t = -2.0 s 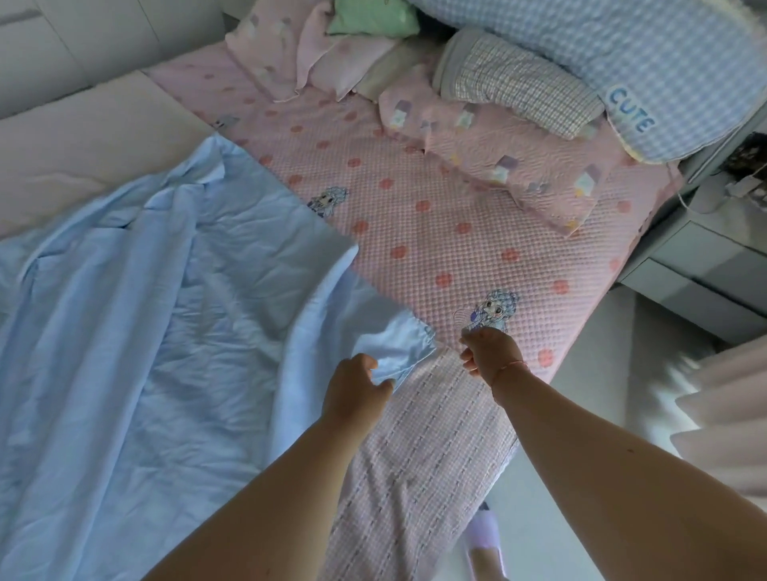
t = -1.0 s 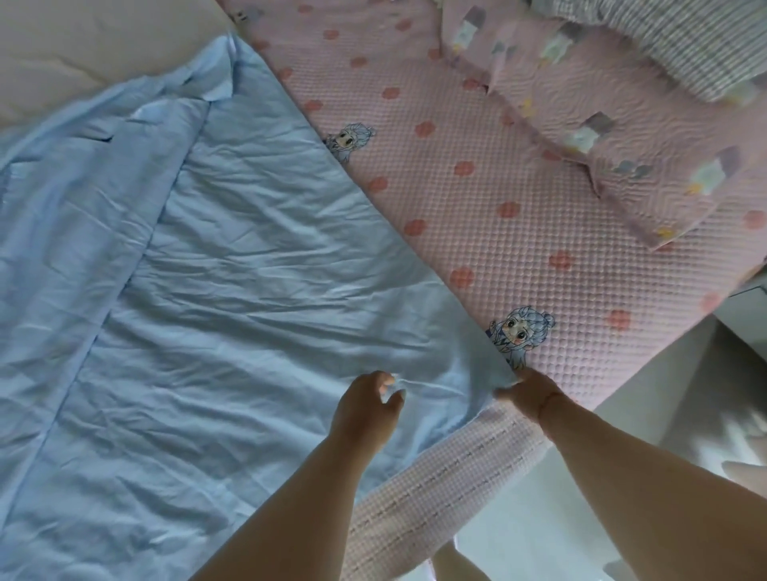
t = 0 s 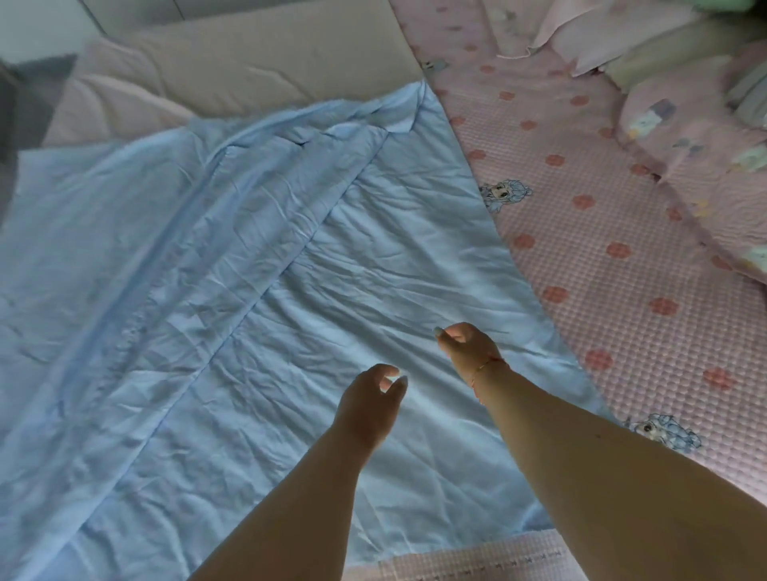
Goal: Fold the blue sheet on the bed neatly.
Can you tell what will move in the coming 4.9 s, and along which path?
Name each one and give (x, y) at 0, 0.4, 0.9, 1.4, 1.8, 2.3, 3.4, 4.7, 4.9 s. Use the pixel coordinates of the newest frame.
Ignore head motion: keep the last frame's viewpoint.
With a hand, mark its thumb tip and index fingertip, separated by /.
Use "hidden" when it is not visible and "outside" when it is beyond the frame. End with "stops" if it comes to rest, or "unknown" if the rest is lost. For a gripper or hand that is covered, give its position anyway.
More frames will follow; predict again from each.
light blue sheet: (258, 335) (258, 335) (224, 284) (233, 280) (223, 289) (227, 314) (214, 322) (300, 284) (313, 278)
left hand: (402, 376)/(398, 369) (241, 335)/(238, 331) (165, 295)/(133, 297) (182, 297)/(184, 300) (285, 356)/(294, 359) (332, 441)/(337, 427) (345, 512)/(345, 515) (542, 408)/(549, 385) (576, 453)/(591, 433)
right hand: (434, 327)/(438, 341) (302, 328)/(310, 331) (259, 312)/(282, 322) (259, 321)/(276, 321) (326, 285)/(321, 325) (325, 333)/(315, 345) (363, 414)/(401, 415) (505, 293)/(493, 305) (516, 322)/(502, 366)

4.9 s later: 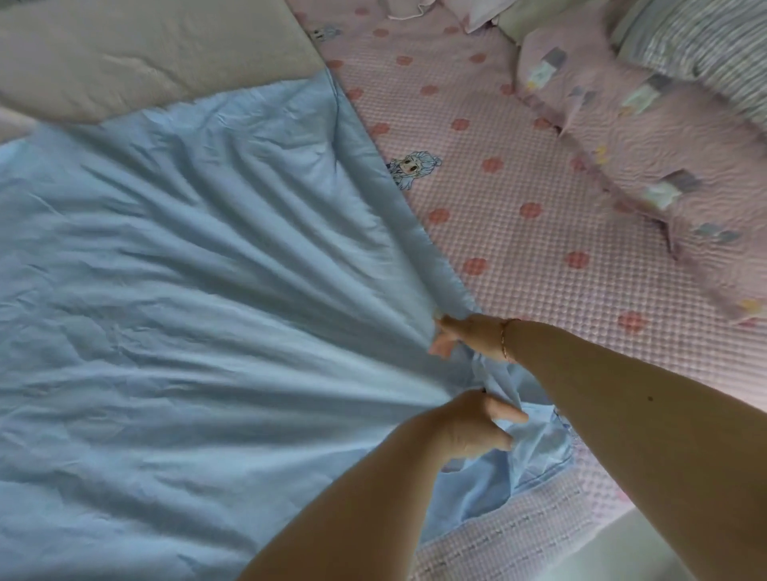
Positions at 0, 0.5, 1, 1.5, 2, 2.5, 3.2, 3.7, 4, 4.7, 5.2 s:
light blue sheet: (192, 305) (200, 305) (179, 323) (181, 342) (162, 354) (156, 348) (146, 355) (109, 364) stops
left hand: (507, 435)/(521, 409) (443, 419)/(446, 419) (398, 525)/(393, 519) (352, 519)/(358, 508) (296, 562)/(284, 505) outside outside outside outside unknown
right hand: (430, 310)/(427, 357) (492, 361)/(532, 394) (389, 409)/(417, 472) (385, 465)/(425, 504) (343, 493)/(368, 493) outside outside outside outside unknown

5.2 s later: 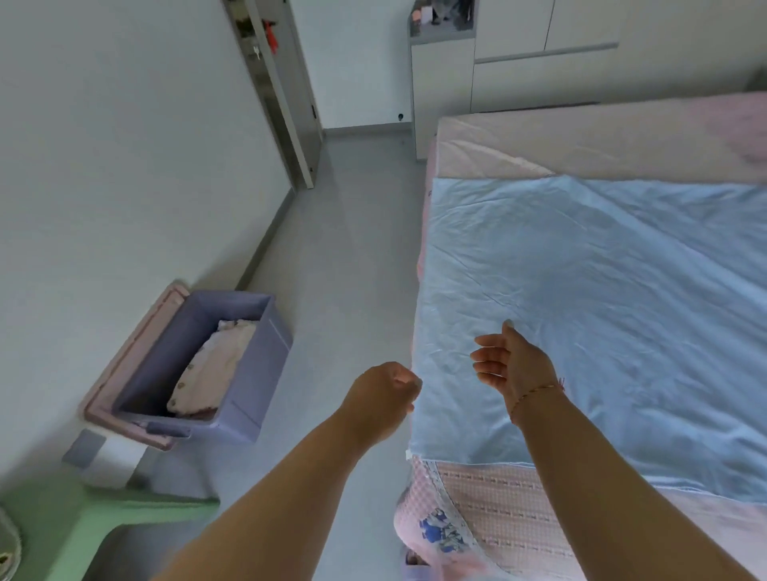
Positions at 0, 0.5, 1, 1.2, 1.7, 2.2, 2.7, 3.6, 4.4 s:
light blue sheet: (617, 317) (617, 317) (617, 317) (617, 317) (587, 297) (570, 270) (558, 238) (558, 188) (545, 179)
left hand: (411, 384)/(416, 391) (407, 303)/(403, 314) (423, 298)/(421, 303) (456, 311)/(457, 317) (485, 352)/(488, 355) (489, 322)/(483, 332) (493, 207)/(487, 224) (486, 137)/(485, 151) (493, 159)/(492, 174)
right hand: (502, 322)/(474, 344) (497, 291)/(474, 299) (491, 379)/(473, 370) (497, 404)/(485, 394) (484, 429)/(490, 457) (503, 343)/(501, 351) (508, 223)/(503, 234) (488, 145)/(480, 152) (502, 174)/(491, 178)

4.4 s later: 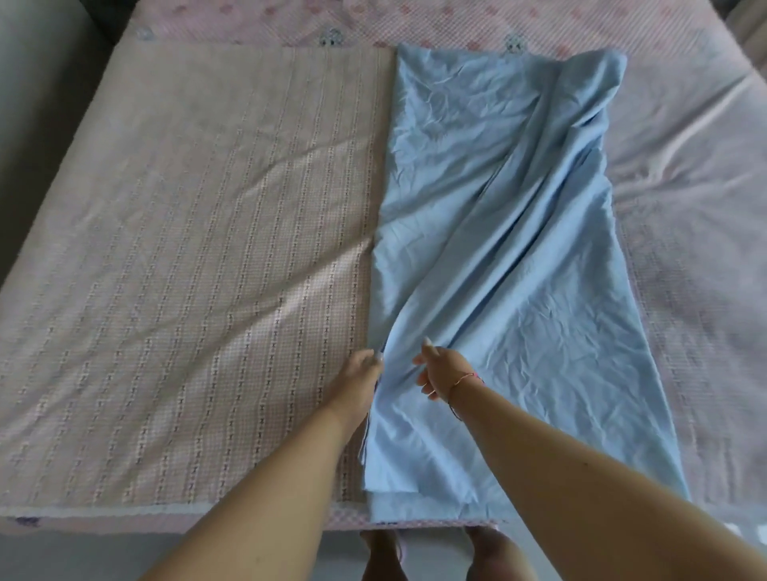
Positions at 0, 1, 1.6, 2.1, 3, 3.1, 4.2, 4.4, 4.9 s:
light blue sheet: (503, 264) (501, 277) (501, 230) (479, 211) (496, 262) (496, 262) (507, 284) (502, 285) (497, 278)
left hand: (387, 358)/(387, 360) (427, 327)/(421, 311) (482, 219)/(486, 214) (373, 189)/(372, 174) (418, 338)/(400, 329) (409, 349)/(388, 329) (370, 422)/(357, 425) (369, 432)/(355, 435) (421, 443)/(412, 406)
right hand: (424, 340)/(411, 366) (479, 304)/(461, 324) (507, 226)/(489, 243) (500, 189)/(485, 203) (489, 308)/(482, 297) (489, 315)/(479, 309) (475, 443)/(469, 461) (494, 445)/(506, 468) (515, 440)/(507, 418)

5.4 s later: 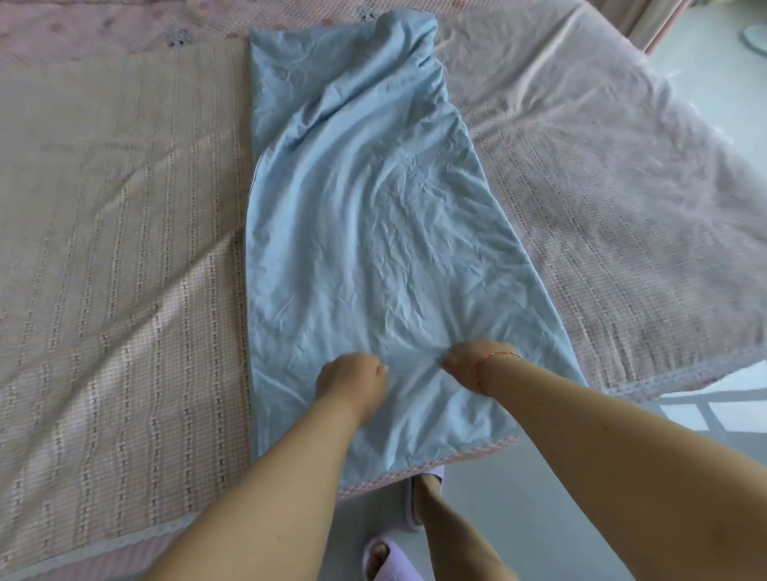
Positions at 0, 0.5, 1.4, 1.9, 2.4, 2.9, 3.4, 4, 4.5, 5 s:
light blue sheet: (378, 234) (378, 234) (387, 220) (387, 226) (377, 199) (379, 186) (401, 257) (401, 320) (383, 224) (369, 205)
left hand: (380, 364)/(373, 365) (314, 374)/(267, 358) (332, 408)/(347, 419) (355, 407)/(386, 424) (336, 347)/(334, 348) (294, 325)/(293, 319) (282, 494)/(264, 462) (238, 554)/(204, 501) (274, 250)/(259, 259) (294, 191)/(290, 199)
right hand: (439, 346)/(449, 351) (502, 314)/(522, 297) (538, 360)/(525, 370) (510, 371)/(501, 383) (526, 308)/(527, 316) (554, 284)/(550, 276) (627, 418)/(617, 399) (670, 439)/(654, 409) (535, 212)/(541, 217) (456, 171)/(470, 177)

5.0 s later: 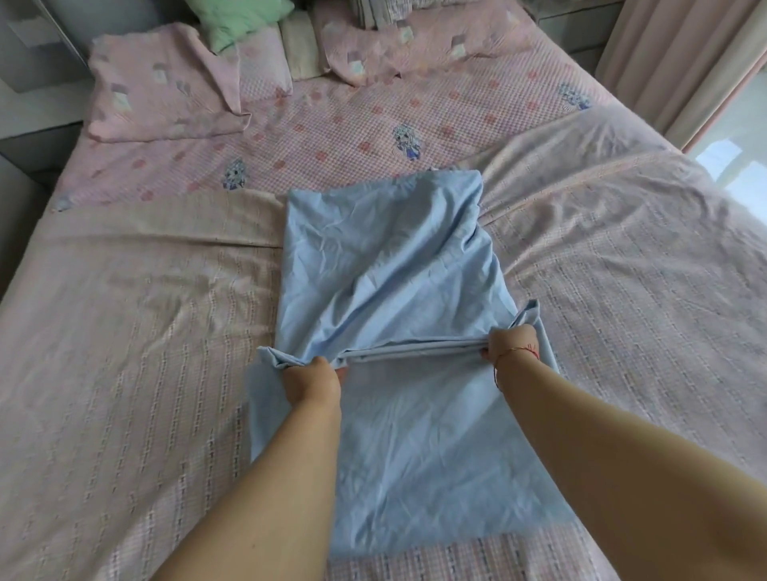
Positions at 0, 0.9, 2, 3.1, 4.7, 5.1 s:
light blue sheet: (395, 359) (387, 304) (387, 275) (377, 249) (378, 269) (374, 268)
left hand: (319, 361)/(316, 361) (353, 275)/(344, 274) (355, 218)/(356, 223) (320, 195)/(313, 201) (355, 242)/(343, 250) (286, 192)/(270, 197)
right hand: (487, 328)/(503, 327) (381, 273)/(396, 257) (388, 275)/(399, 259) (384, 245)/(393, 227) (387, 235)/(397, 228) (387, 239)/(398, 229)

